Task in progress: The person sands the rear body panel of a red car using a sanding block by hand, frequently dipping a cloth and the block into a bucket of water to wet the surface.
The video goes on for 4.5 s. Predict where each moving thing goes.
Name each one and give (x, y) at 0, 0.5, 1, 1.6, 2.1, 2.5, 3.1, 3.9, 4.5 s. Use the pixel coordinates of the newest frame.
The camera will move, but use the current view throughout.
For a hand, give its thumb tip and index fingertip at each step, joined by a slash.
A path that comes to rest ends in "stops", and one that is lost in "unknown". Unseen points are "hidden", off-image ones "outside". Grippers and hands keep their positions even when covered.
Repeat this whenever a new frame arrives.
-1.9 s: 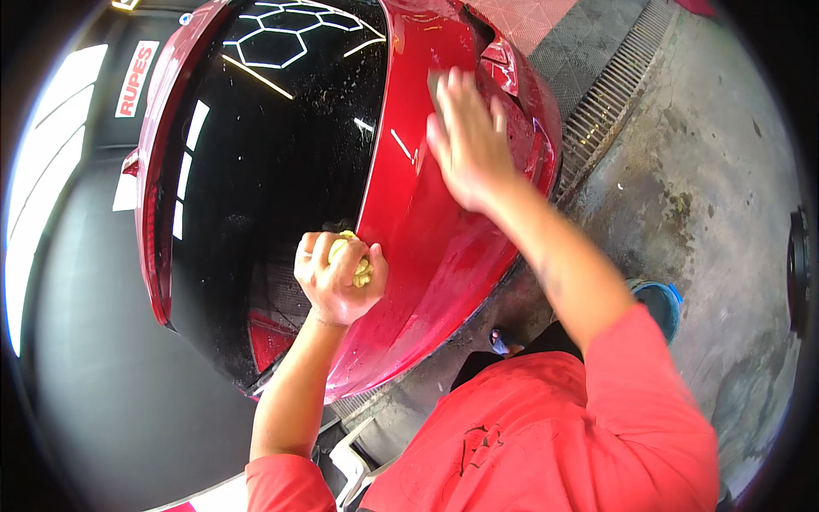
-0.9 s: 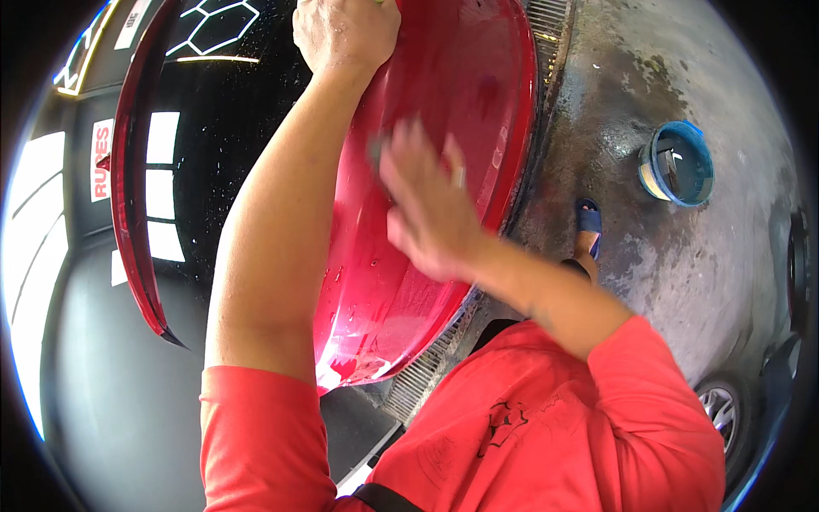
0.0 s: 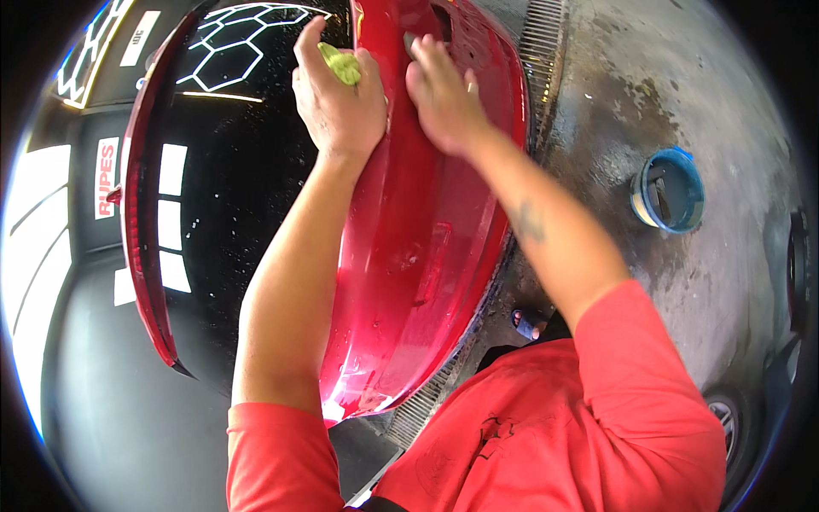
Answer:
yellow-green cloth: (339, 64) (345, 82) (349, 93) (391, 77) (366, 388) (529, 414) hidden hidden hidden
grey-green sanding block: (413, 46) (395, 20) (403, 29) (528, 151) (596, 263) (620, 321) hidden hidden hidden
left hand: (363, 53)/(321, 21) (360, 71)/(320, 36) (362, 83)/(334, 47) (396, 83)/(374, 48) (385, 381)/(374, 379) (549, 422)/(520, 408) unknown
right hand: (408, 88)/(419, 55) (389, 51)/(401, 22) (401, 73)/(410, 34) (510, 73)/(505, 58) (677, 349)/(678, 352) (642, 322)/(625, 312) (669, 323)/(637, 328) (676, 330)/(659, 341) (610, 375)/(597, 378)

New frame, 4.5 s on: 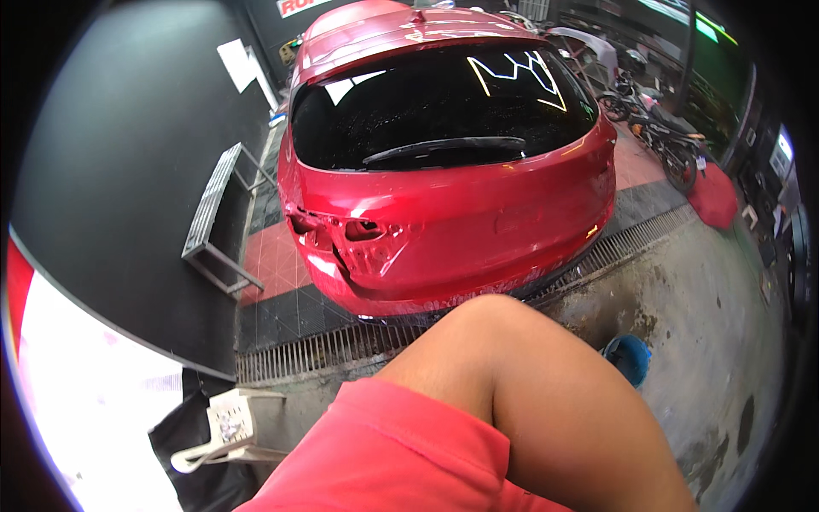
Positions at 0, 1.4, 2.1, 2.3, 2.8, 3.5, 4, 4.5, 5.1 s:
yellow-green cloth: hidden (621, 359) (614, 363) (606, 371) (600, 376) (621, 292) (546, 342) (547, 329) (595, 336)
grey-green sanding block: hidden (635, 334) (627, 369) (615, 385) (612, 382) (623, 392) (558, 373) hidden hidden
grey sandpaper sheet: hidden hidden hidden hidden hidden (562, 345) (562, 345) (551, 342) (586, 332)
left hand: outside (631, 330)/(630, 348) (608, 369)/(619, 359) (597, 378)/(608, 366) (598, 379)/(595, 375) (624, 287)/(623, 289) (548, 342)/(545, 338) (552, 329)/(549, 328) (596, 331)/(597, 332)
right hand: (569, 350)/(555, 354) (641, 357)/(632, 347) (633, 373)/(630, 374) (610, 381)/(610, 386) (612, 382)/(607, 386) (623, 391)/(625, 386) (557, 362)/(557, 368) (547, 354)/(549, 355) (576, 351)/(580, 350)

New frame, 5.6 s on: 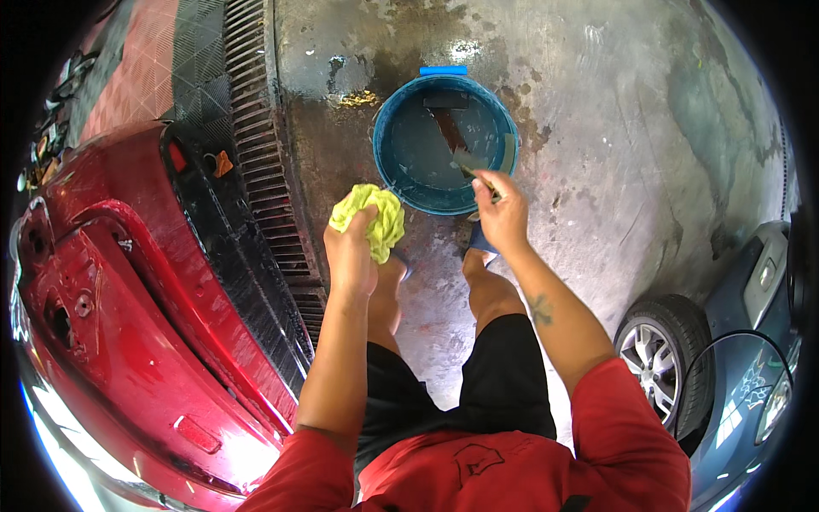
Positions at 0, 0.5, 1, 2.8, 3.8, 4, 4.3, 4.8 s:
yellow-green cloth: (371, 219) (421, 152) hidden (95, 435) stops
grey-green sanding block: (488, 187) hidden hidden (175, 391) (117, 360) (142, 391) (106, 356) (146, 393)
grey sandpaper sheet: (466, 164) (461, 204) (461, 204) hidden hidden hidden hidden hidden
left hand: (370, 208)/(364, 188) (425, 165)/(422, 137) (428, 174)/(434, 162) (105, 436)/(89, 431) (108, 442)/(91, 435) (106, 442)/(88, 434) (105, 439)/(87, 430) (108, 441)/(91, 435)
right hand: (474, 184)/(473, 175) (454, 164)/(477, 144) (466, 159)/(472, 146) (176, 406)/(163, 383) (140, 392)/(122, 366) (150, 409)/(130, 389) (133, 391)/(112, 371) (156, 410)/(136, 392)

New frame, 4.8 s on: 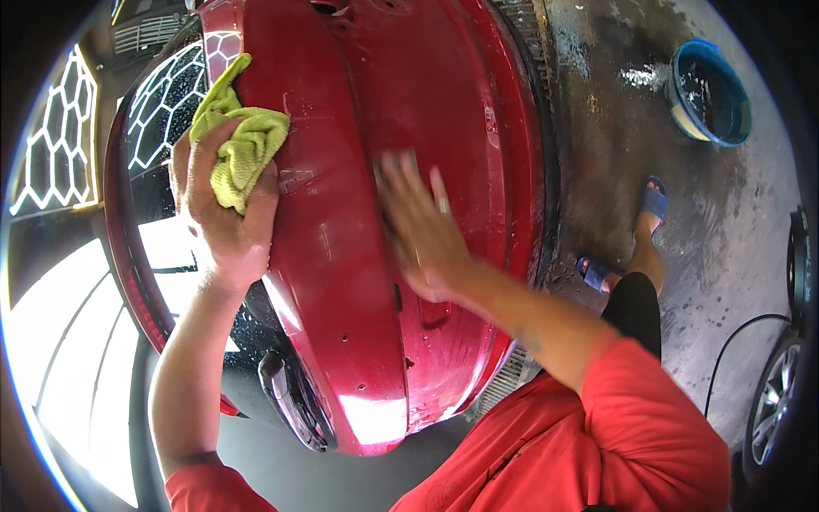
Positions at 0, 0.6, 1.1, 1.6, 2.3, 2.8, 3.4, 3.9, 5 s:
yellow-green cloth: (241, 143) (253, 138) (256, 151) (256, 153) (259, 169) (255, 174) (251, 176) (255, 163) (260, 114)
grey-green sanding block: (395, 168) (395, 119) (394, 80) (390, 73) (400, 78) (449, 16) (438, 4) (417, 55) hidden
left hand: (262, 165)/(243, 118) (272, 169)/(250, 113) (276, 185)/(251, 126) (276, 184)/(252, 123) (286, 209)/(258, 145) (300, 224)/(262, 157) (283, 220)/(251, 157) (280, 199)/(254, 136) (280, 143)/(256, 99)

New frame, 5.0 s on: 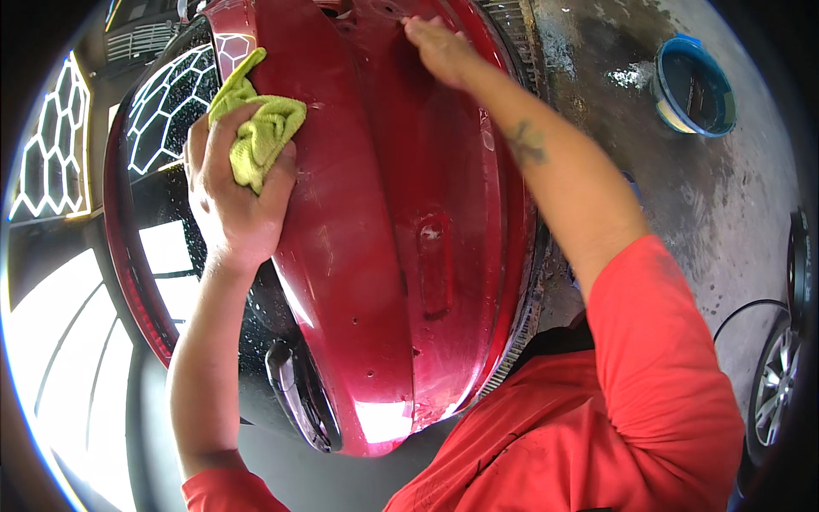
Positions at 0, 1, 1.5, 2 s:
yellow-green cloth: (258, 128) (249, 148) (245, 149) (248, 196)
grey-green sanding block: hidden (472, 234) (467, 194) (425, 60)
left hand: (277, 155)/(255, 115) (276, 160)/(247, 125) (271, 166)/(243, 129) (284, 225)/(250, 175)
right hand: (401, 44)/(406, 25) (461, 257)/(463, 215) (460, 226)/(463, 185) (428, 96)/(428, 61)

